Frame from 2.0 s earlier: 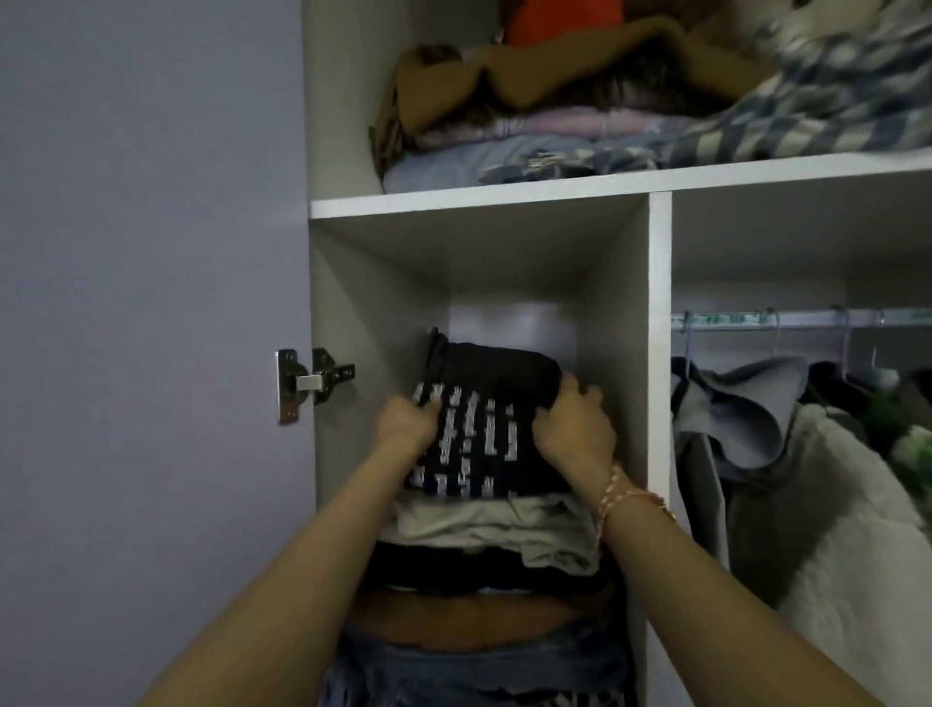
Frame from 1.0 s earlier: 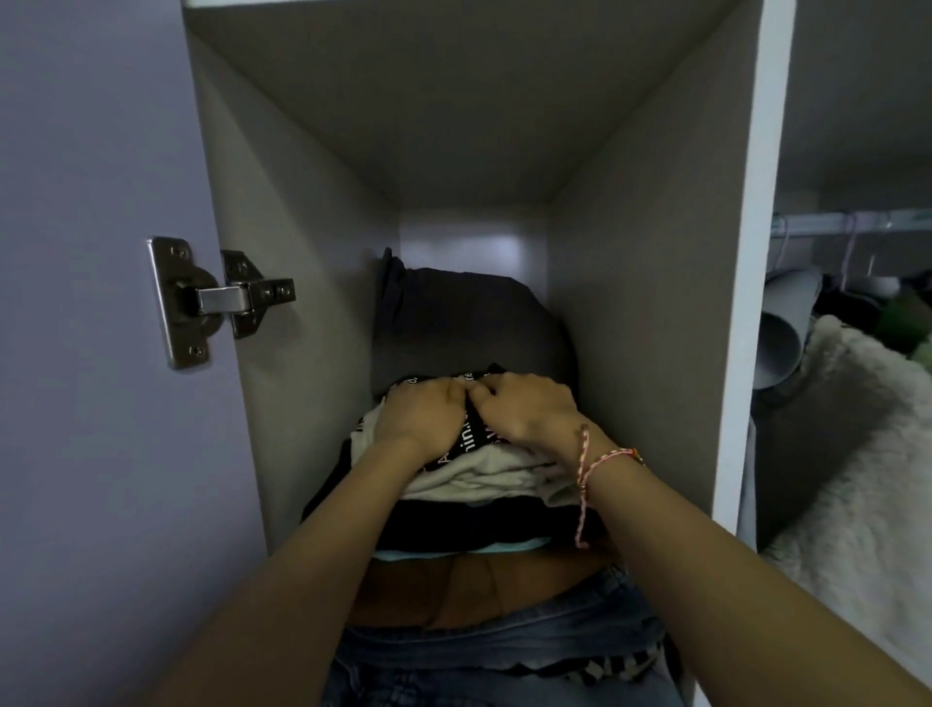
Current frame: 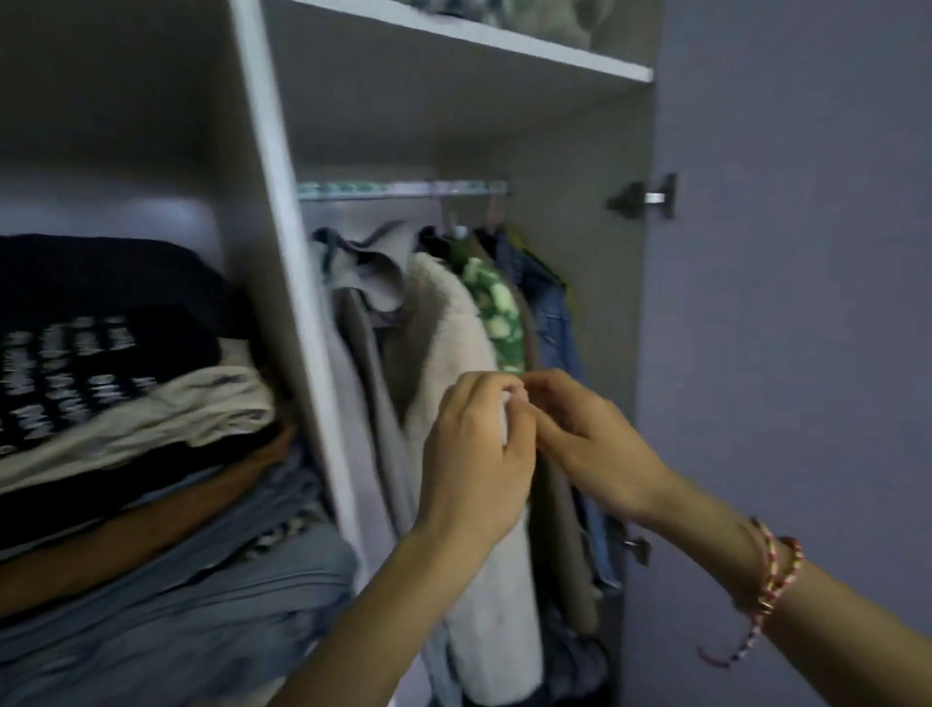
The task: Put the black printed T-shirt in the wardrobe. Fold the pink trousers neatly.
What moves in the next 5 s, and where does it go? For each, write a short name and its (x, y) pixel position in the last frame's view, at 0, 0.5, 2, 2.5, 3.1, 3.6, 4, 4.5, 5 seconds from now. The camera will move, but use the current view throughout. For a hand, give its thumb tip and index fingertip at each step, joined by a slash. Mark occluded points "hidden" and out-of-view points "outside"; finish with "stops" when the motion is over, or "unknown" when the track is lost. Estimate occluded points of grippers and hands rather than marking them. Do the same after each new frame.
left hand: (518, 392)/(527, 387) outside unknown
right hand: (505, 399)/(495, 389) outside unknown

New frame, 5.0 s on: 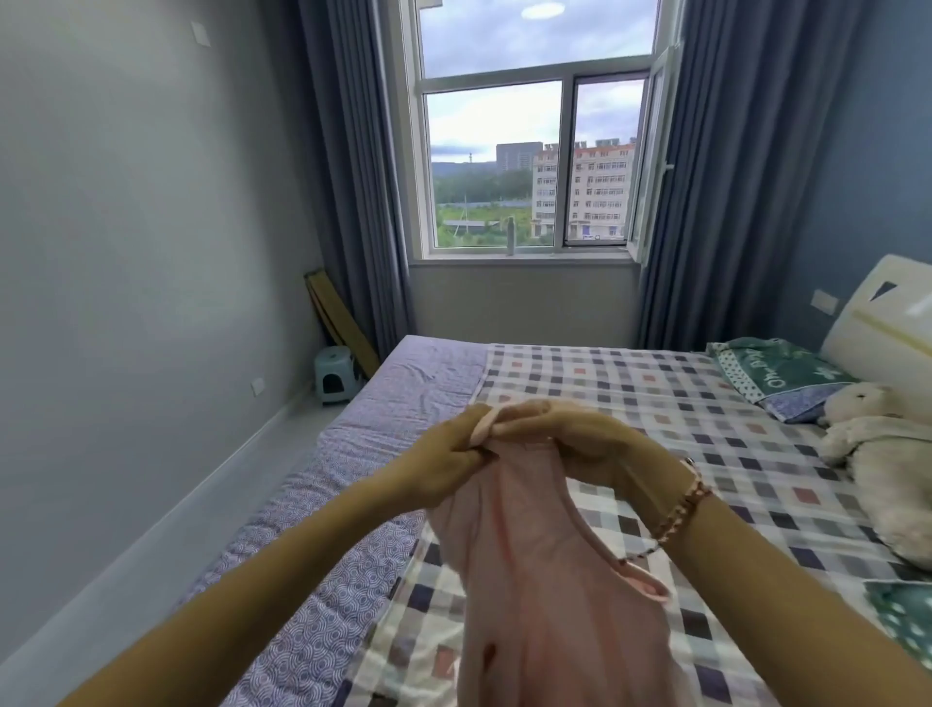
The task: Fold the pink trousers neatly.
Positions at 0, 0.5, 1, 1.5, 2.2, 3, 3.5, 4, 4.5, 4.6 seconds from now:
pink trousers: (553, 605) (465, 523) (491, 510) (470, 474) (470, 486) (389, 402) (266, 410) (197, 389) (200, 320) (182, 305)
left hand: (496, 455)/(518, 420) (382, 346)/(399, 334) unknown
right hand: (488, 441)/(477, 433) (537, 437)/(537, 432) (576, 324)/(572, 329) (559, 259)/(550, 272) (449, 293)/(420, 291) (359, 147)/(373, 139) (293, 130)/(297, 145) (179, 145)/(182, 163) (205, 153)/(199, 157) (201, 124)/(191, 125)

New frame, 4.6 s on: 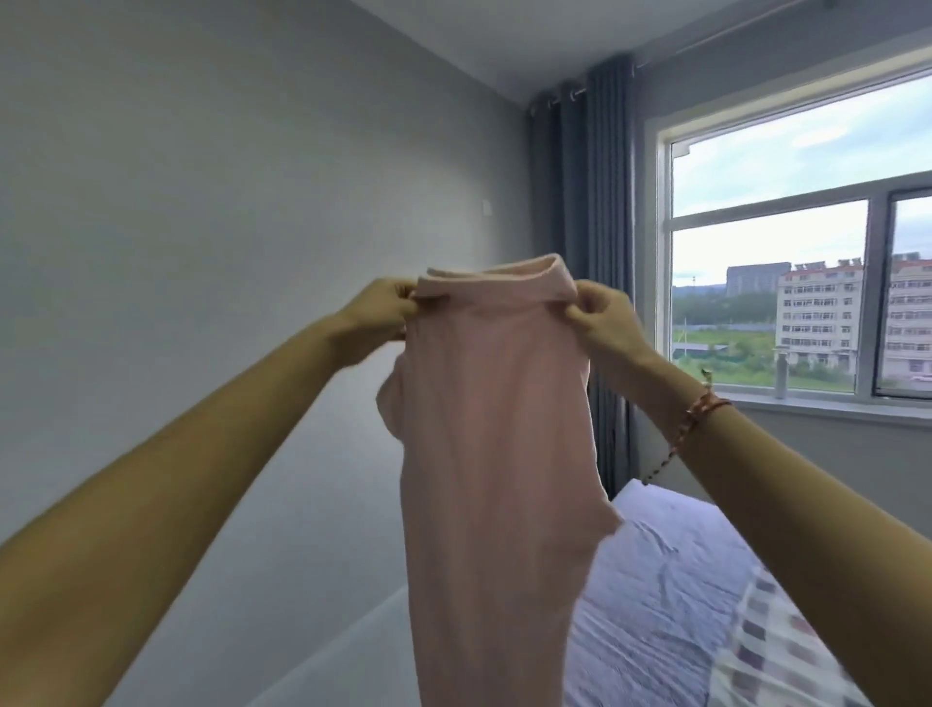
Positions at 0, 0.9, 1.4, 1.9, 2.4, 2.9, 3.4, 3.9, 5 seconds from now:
pink trousers: (498, 503) outside outside outside outside outside outside outside outside
left hand: (431, 312)/(452, 305) outside outside outside outside outside outside outside outside
right hand: (552, 309)/(541, 310) outside outside outside outside outside outside outside outside

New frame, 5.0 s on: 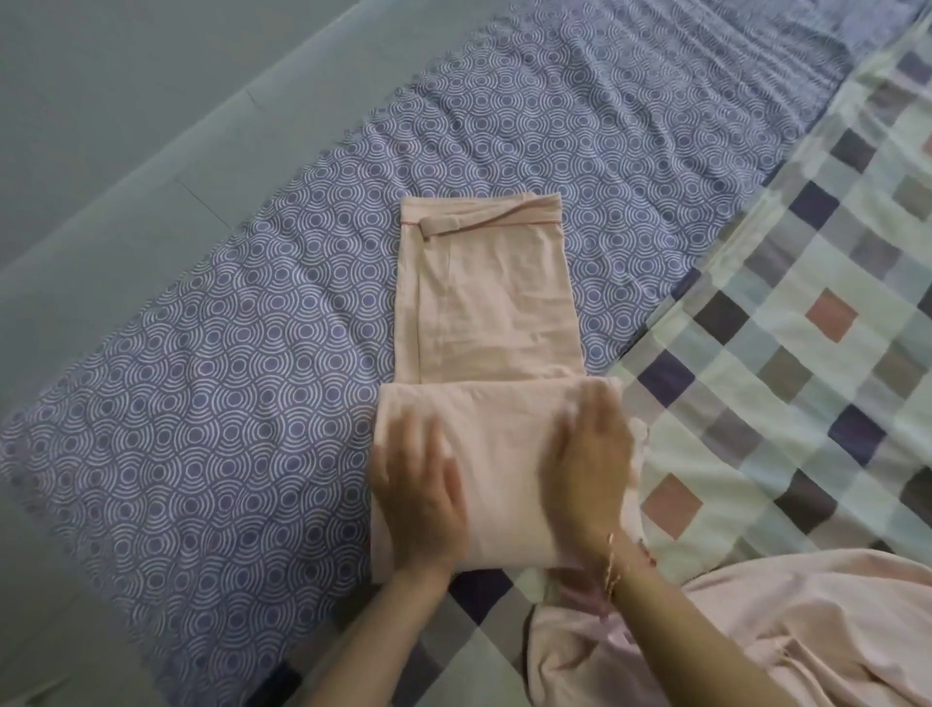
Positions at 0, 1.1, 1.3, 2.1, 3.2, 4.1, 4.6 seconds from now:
left hand: (444, 441)/(428, 407) (445, 564)/(454, 485) (377, 541)/(420, 480) (404, 401)/(400, 420) (465, 300)/(463, 288) (431, 304)/(428, 310) (436, 272)/(434, 273)
right hand: (570, 414)/(580, 390) (545, 567)/(531, 503) (549, 543)/(549, 498) (569, 418)/(579, 414) (545, 300)/(552, 307) (555, 313)/(554, 286) (548, 304)/(547, 292)

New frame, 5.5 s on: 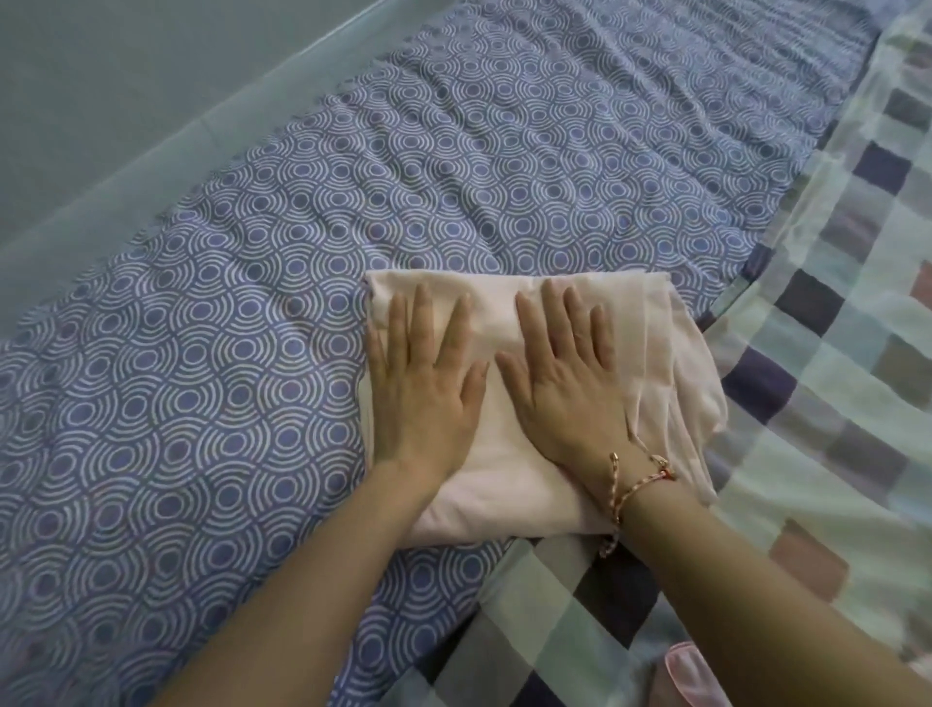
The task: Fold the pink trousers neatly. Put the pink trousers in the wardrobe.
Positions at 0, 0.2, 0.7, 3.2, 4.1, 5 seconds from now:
left hand: (479, 361)/(453, 298) (413, 368)/(326, 354) (475, 376)/(495, 386) unknown
right hand: (506, 351)/(530, 302) (527, 357)/(549, 298) (606, 424)/(613, 410) unknown

